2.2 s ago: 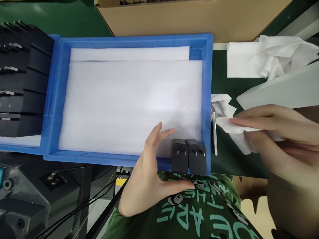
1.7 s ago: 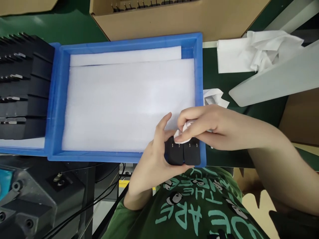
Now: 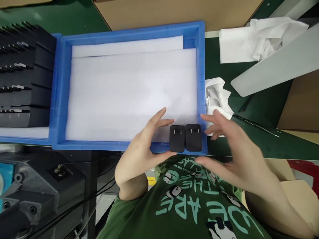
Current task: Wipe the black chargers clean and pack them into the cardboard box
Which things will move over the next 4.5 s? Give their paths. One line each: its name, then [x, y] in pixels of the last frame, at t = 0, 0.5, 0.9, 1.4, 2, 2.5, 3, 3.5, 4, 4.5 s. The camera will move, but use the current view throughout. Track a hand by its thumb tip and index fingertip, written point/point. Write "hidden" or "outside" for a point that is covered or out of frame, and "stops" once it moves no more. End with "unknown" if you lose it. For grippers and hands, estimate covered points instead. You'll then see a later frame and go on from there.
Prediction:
pair of black chargers: [185, 138] [186, 139] [185, 140] [206, 148] [275, 187] [274, 196] [263, 187] [256, 166] [262, 188] [266, 196]
left hand: [177, 152]/[167, 108] [180, 150]/[172, 110] [179, 148]/[172, 112] [203, 172]/[184, 119] unknown
right hand: [198, 154]/[214, 111] [189, 151]/[190, 121] [173, 154]/[187, 120] [212, 153]/[203, 127] [274, 171]/[214, 133] [300, 173]/[222, 134] [288, 168]/[244, 164] [247, 174]/[264, 141] unknown

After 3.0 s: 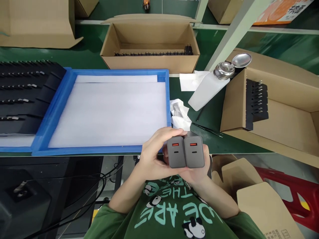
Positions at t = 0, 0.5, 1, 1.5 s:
pair of black chargers: [185, 151] [187, 144] [183, 150] [184, 154]
left hand: [191, 169]/[183, 131] [181, 153]/[184, 128] [189, 167]/[184, 131] [186, 162]/[186, 136]
right hand: [197, 140]/[180, 143] [183, 150]/[186, 127] [189, 166]/[206, 137] [201, 151]/[196, 137]

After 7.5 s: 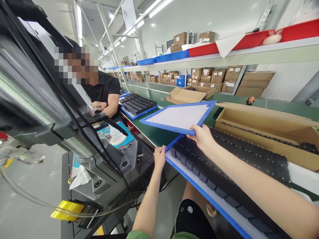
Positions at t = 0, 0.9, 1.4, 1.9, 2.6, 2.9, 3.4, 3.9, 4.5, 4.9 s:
white wiping cloth: [285, 217] [285, 217] [285, 217] [285, 217] [285, 207] [299, 202] [306, 204] stops
blue tray with white foam liner: [178, 118] [161, 124] [155, 120] stops
blue tray full of black chargers: [232, 169] [234, 165] [212, 160] [210, 153] [202, 151] [224, 150] stops
row of four black chargers: hidden hidden [280, 190] [280, 190] [280, 190] [280, 190] [257, 180] [258, 187] [287, 199] outside
left hand: [164, 145]/[162, 143] [160, 132]/[157, 132] [166, 148]/[164, 147] [166, 140]/[162, 138] [165, 140]/[160, 140] [211, 161]/[200, 151] [244, 193]/[243, 171] [236, 188]/[240, 178] [251, 191]/[261, 184] outside
right hand: [191, 119]/[190, 121] [186, 143]/[182, 135] outside/[271, 235] [274, 224]/[261, 214] [297, 216]/[289, 200] outside/[304, 200] [249, 198]/[257, 181] [254, 195]/[257, 185] [295, 212]/[282, 200] outside

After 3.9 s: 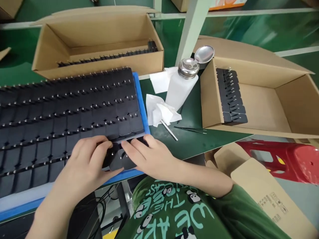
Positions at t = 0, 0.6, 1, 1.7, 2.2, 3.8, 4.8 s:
row of four black chargers: [120, 155] [128, 162] [196, 158] [185, 146] [187, 144] [184, 147] [184, 147]
left hand: [119, 160]/[114, 148] [117, 167]/[119, 150] [193, 169]/[186, 150] [177, 160]/[171, 132] [183, 154]/[180, 134] [173, 163]/[156, 136] [147, 159]/[147, 149]
right hand: [129, 157]/[126, 144] [141, 164]/[134, 157] [195, 169]/[194, 147] [194, 156]/[194, 133] [226, 133]/[220, 127] [177, 116]/[182, 120] [153, 117]/[156, 112]

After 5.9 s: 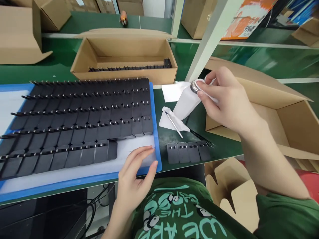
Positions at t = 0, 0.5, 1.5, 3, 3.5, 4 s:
white wiping cloth: [205, 91] [229, 142] [225, 138] [192, 145] [202, 143] [209, 143]
left hand: [153, 161]/[155, 152] [185, 161]/[178, 141] [207, 170]/[212, 159] [203, 164]/[211, 157] stops
right hand: [199, 91]/[193, 89] [228, 146]/[227, 133] [225, 139]/[226, 127] [200, 144]/[199, 150] [208, 141]/[217, 149] [214, 147]/[204, 140]

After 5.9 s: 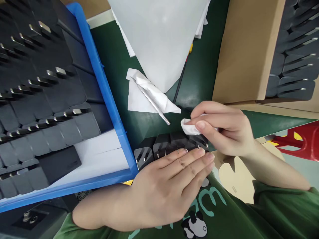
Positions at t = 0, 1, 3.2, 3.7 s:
white wiping cloth: [191, 127] [178, 138] hidden [156, 176]
row of four black chargers: [170, 147] [170, 147] [170, 147] [176, 155]
left hand: [198, 178]/[213, 165] [198, 178]/[213, 163] [165, 201]/[137, 146] [156, 167]/[136, 132]
right hand: [200, 129]/[195, 140] [181, 148]/[194, 163] unknown

